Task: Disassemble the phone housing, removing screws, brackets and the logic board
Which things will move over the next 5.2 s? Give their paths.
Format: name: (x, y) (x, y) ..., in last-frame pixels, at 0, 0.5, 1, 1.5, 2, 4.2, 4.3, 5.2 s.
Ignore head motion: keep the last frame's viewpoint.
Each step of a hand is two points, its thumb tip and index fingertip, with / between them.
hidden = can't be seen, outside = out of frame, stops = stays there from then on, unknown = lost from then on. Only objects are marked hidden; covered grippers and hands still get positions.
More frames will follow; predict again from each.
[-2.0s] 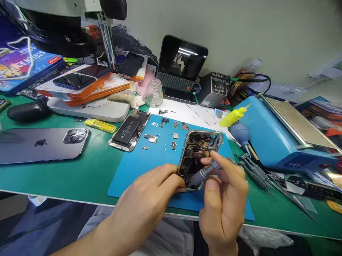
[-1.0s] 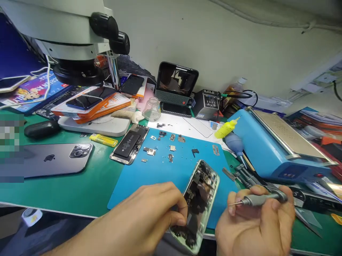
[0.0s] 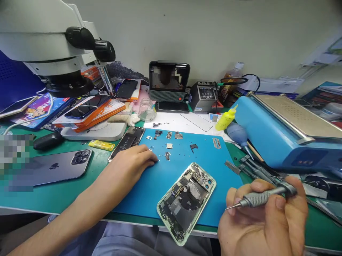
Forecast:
opened light green phone housing: (186, 203) (186, 203) (186, 203) (186, 203) (186, 203) (174, 205) (174, 205) (171, 207)
gray knurled precision screwdriver: (262, 198) (262, 199) (260, 200) (261, 203) (260, 204) (243, 180) stops
left hand: (151, 161)/(154, 162) (157, 163)/(154, 161) (150, 160)/(156, 163) (151, 160)/(155, 163) (170, 191)/(165, 173) (151, 213)/(163, 187) (150, 212)/(163, 188) (142, 213)/(166, 191)

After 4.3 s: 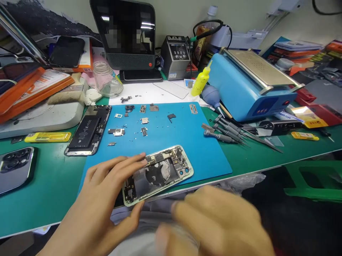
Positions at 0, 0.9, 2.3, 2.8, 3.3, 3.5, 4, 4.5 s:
gray precision screwdriver with silver rings: hidden (241, 120) (229, 141) (220, 147) (229, 145) (209, 137) (205, 141) (200, 139)
left hand: (133, 188)/(143, 163) (126, 191)/(148, 164) (126, 190)/(145, 162) unknown
right hand: (166, 222)/(169, 215) (231, 120)/(229, 118) (228, 135)/(224, 135) (220, 147)/(220, 139) (210, 146)/(236, 121) (198, 142)/(215, 117) (192, 145)/(206, 124) (194, 143)/(208, 119)

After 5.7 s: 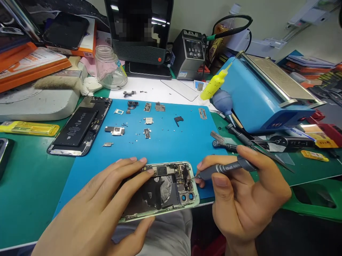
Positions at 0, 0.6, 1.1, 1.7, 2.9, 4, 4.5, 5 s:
gray precision screwdriver with silver rings: (224, 169) (223, 174) (233, 166) (249, 174) (234, 183) (277, 173) (281, 175) (274, 172)
left hand: (140, 201)/(153, 170) (140, 202)/(152, 170) (146, 205)/(156, 171) (176, 186)/(180, 193) (161, 181)/(176, 184) (199, 136)/(194, 131) (198, 128)/(197, 116) (201, 127)/(201, 115)
right hand: (207, 171)/(235, 145) (207, 179)/(239, 156) (212, 165)/(257, 139) (220, 173)/(270, 149) (226, 177)/(245, 152) (280, 169)/(320, 152) (282, 169)/(316, 150) (284, 166)/(302, 147)

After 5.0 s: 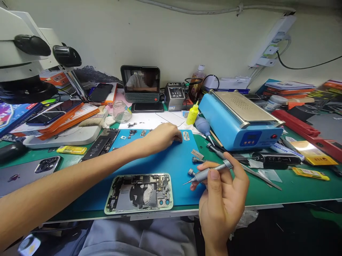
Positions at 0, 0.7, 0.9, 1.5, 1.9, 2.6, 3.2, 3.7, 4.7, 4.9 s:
opened light green phone housing: (139, 193) (139, 193) (139, 193) (139, 193) (145, 192) (144, 192) (144, 192) (145, 191) (147, 193) (148, 194)
gray precision screwdriver with silver rings: (209, 172) (209, 173) (209, 172) (208, 171) (182, 163) (177, 163) (178, 162) (173, 163) (167, 172) (171, 172)
right hand: (213, 167)/(224, 154) (213, 167)/(222, 153) (213, 167)/(223, 154) (211, 167)/(224, 154) (176, 165)/(187, 146) (168, 167)/(178, 147) (171, 165)/(178, 147) (171, 168)/(175, 145) (165, 176)/(169, 153) (169, 172)/(178, 153)

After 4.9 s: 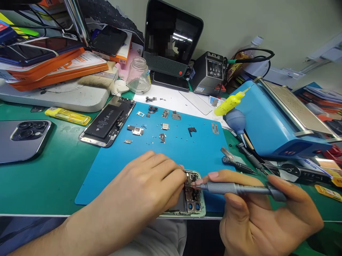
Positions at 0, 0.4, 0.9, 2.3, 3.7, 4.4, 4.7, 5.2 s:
opened light green phone housing: (175, 195) (175, 194) (174, 193) (174, 193) (170, 193) (172, 193) (175, 196) (185, 199)
gray precision screwdriver with silver rings: (236, 189) (236, 182) (229, 182) (228, 182) (226, 180) (231, 180) (249, 181) (256, 189)
left hand: (181, 180)/(183, 186) (172, 176)/(178, 188) (180, 177)/(177, 189) (180, 174)/(181, 181) (177, 170)/(176, 175) (179, 173)/(177, 175) (182, 175)/(179, 176) (205, 186)/(197, 189)
right hand: (215, 180)/(276, 173) (215, 174)/(267, 166) (205, 172)/(247, 161) (205, 175)/(237, 165) (212, 171)/(247, 153) (219, 177)/(248, 157) (226, 177)/(281, 164) (240, 185)/(299, 172)

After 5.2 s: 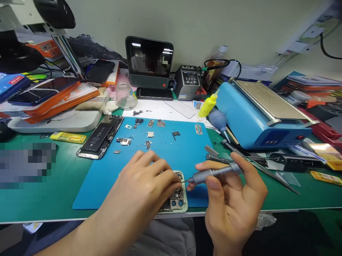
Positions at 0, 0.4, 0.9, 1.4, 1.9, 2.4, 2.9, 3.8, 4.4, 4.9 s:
opened light green phone housing: (163, 193) (157, 194) (152, 194) (152, 194) (152, 194) (152, 194) (151, 191) (150, 185) stops
gray precision screwdriver with silver rings: (213, 174) (236, 175) (245, 179) (248, 180) (244, 179) (242, 179) (208, 182) (203, 182) (190, 183) (194, 180)
left hand: (180, 180)/(177, 185) (181, 172)/(176, 179) (191, 146)/(188, 137) (197, 142)/(198, 130) (198, 144)/(200, 133) (186, 145)/(183, 143) (136, 206)/(146, 178) (141, 200)/(144, 177) stops
right hand: (206, 174)/(235, 154) (234, 172)/(262, 155) (246, 175)/(275, 163) (248, 177)/(278, 163) (244, 174)/(271, 161) (228, 175)/(270, 163) (196, 179)/(214, 165) (192, 178)/(200, 167) (191, 186)/(187, 179) (195, 181)/(202, 166)

